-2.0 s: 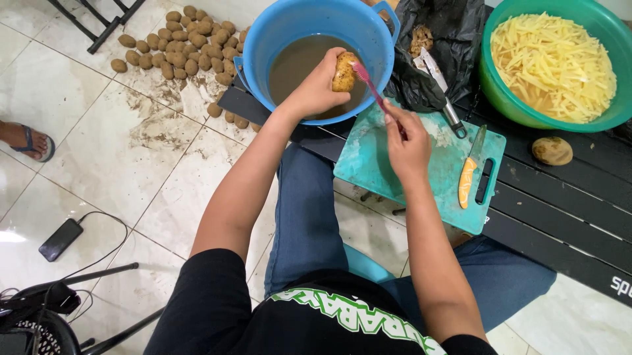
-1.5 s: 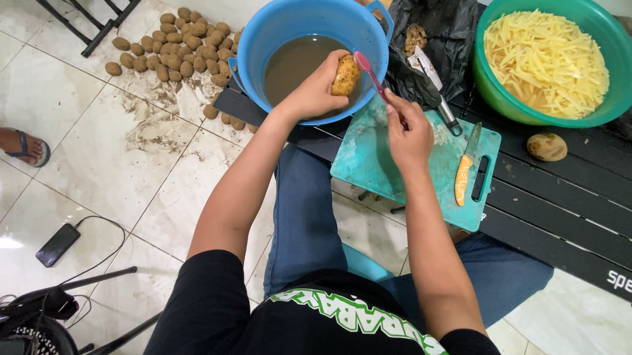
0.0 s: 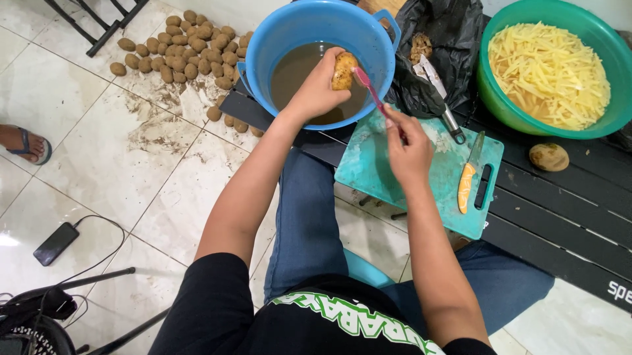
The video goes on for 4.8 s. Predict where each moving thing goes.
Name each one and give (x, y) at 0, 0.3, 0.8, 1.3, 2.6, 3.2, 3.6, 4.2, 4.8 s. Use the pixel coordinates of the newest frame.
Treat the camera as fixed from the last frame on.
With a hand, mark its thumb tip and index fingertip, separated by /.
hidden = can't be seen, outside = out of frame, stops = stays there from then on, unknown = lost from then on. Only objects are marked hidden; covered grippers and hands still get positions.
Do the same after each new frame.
yellow-brown potato: (344, 72) (336, 95) (337, 84) (339, 71) (344, 77) (346, 79) (345, 80) (348, 79) (352, 76)
pink toothbrush: (374, 95) (377, 78) (344, 82) (388, 66) (372, 83) (373, 84) (367, 96) (369, 92) (372, 80)
left hand: (349, 92)/(344, 52) (326, 113)/(333, 83) (324, 115)/(328, 88) (344, 82)/(336, 58) (339, 57)/(352, 63) (338, 58)/(349, 63) (337, 59)/(349, 63) (342, 58)/(352, 57) (347, 58)/(353, 57)
right hand: (389, 122)/(387, 107) (390, 97)/(384, 86) (365, 84)/(358, 81) (407, 80)/(402, 79) (387, 108)/(383, 92) (386, 107)/(383, 93) (379, 119)/(376, 101) (382, 116)/(379, 99) (380, 106)/(380, 89)

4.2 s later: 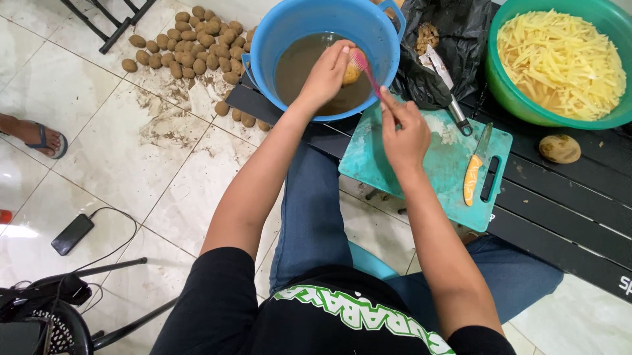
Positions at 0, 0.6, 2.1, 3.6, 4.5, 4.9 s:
pink toothbrush: (372, 81) (376, 69) (370, 71) (381, 78) (384, 85) (383, 80)
left hand: (346, 47)/(356, 46) (351, 47)/(357, 46) (348, 47)/(350, 46) (368, 73)/(358, 56) (362, 73)/(361, 52) (361, 79)/(370, 52)
right hand: (386, 106)/(383, 88) (383, 95)/(384, 78) (374, 99)/(378, 81) (386, 107)/(390, 91) stops

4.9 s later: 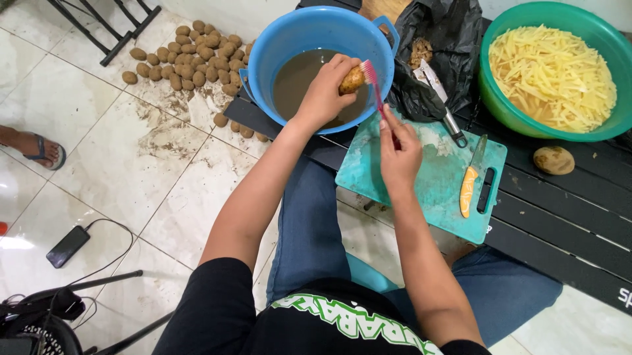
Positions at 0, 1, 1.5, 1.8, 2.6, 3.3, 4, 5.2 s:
pink toothbrush: (377, 95) (378, 93) (369, 94) (374, 90) (366, 96) (376, 92) (362, 99) (374, 89)
left hand: (356, 93)/(364, 67) (361, 93)/(353, 75) (364, 90)/(353, 74) (363, 93)/(353, 78) (359, 93)/(350, 79) (362, 91)/(348, 82) (360, 94)/(343, 83) (361, 88)/(352, 70)
right hand: (383, 124)/(388, 107) (384, 120)/(387, 104) (377, 121)/(379, 103) (381, 117)/(382, 100) (378, 122)/(376, 106) (383, 118)/(385, 102) (372, 124)/(372, 108) (382, 115)/(384, 98)

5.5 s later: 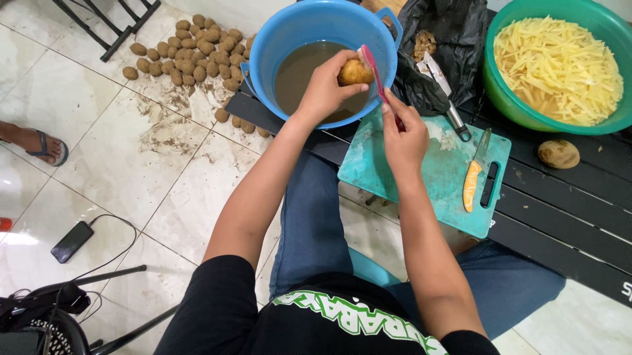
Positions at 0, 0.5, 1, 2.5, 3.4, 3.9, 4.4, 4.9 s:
yellow-brown potato: (355, 73) (355, 71) (353, 70) (341, 78) (340, 77) (341, 77) (341, 78) (334, 71)
pink toothbrush: (378, 80) (379, 78) (374, 80) (363, 85) (361, 83) (360, 78) (361, 80) (355, 90)
left hand: (368, 86)/(363, 61) (368, 84)/(360, 62) (368, 82)/(357, 61) (346, 46)/(338, 64) (343, 44)/(335, 64) (342, 45)/(338, 63) (345, 46)/(339, 64) (327, 38)/(333, 55)
right hand: (386, 107)/(387, 90) (385, 105)/(387, 89) (381, 108)/(382, 91) (370, 113)/(372, 94) (368, 113)/(371, 95) (367, 107)/(370, 89) (368, 108)/(371, 90) (364, 119)/(365, 101)

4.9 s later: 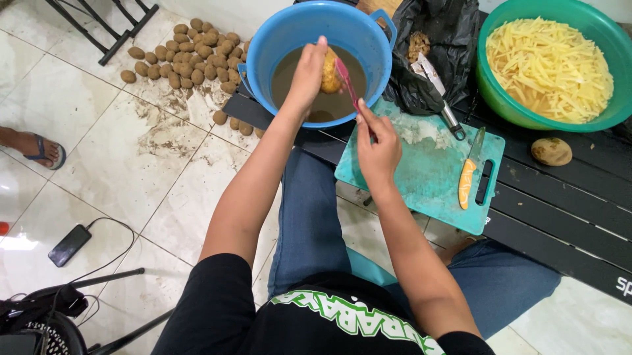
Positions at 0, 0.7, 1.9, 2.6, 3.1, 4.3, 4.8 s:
pink toothbrush: (352, 91) (347, 80) (350, 85) (354, 79) (355, 93) (352, 89) (373, 77)
left hand: (324, 39)/(329, 56) (322, 40)/(332, 49) (324, 47)/(341, 64) (332, 50)/(338, 63) (328, 46)/(336, 56) (322, 41)/(332, 56) (327, 43)/(341, 60)
right hand: (361, 119)/(361, 101) (357, 105)/(358, 88) (359, 112)/(359, 95) (362, 105)/(363, 89) (366, 120)/(365, 103) (363, 116)/(363, 98) (381, 106)/(381, 88)

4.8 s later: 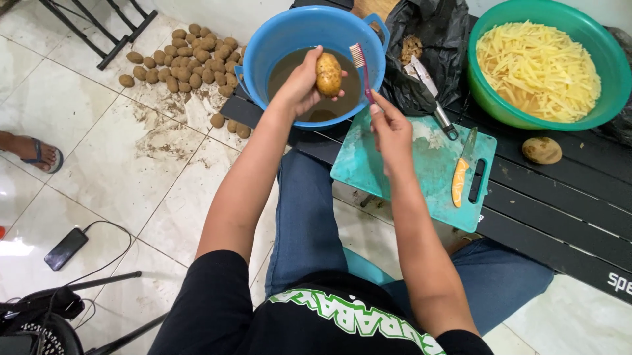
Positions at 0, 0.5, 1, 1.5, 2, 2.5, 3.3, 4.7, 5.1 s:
yellow-brown potato: (329, 74) (331, 80) (334, 72) (337, 63) (340, 71) (348, 76) (348, 68) stops
pink toothbrush: (366, 79) (380, 91) (392, 91) (384, 77) (365, 100) (369, 92) (369, 96) (367, 83) (377, 97)
left hand: (322, 47)/(336, 63) (332, 92)/(328, 63) (334, 59)/(334, 63) (346, 84)/(344, 56) (348, 88)/(347, 64) (350, 92)/(356, 68) (340, 83)/(348, 61) (338, 86)/(349, 72) (340, 86)/(346, 68)
right hand: (374, 107)/(374, 90) (389, 113)/(385, 100) (400, 114)/(395, 104) (392, 107)/(390, 92) (368, 129)/(370, 111) (368, 123)/(371, 107) (370, 127)/(374, 108) (367, 110)/(369, 92) (377, 125)/(380, 109)

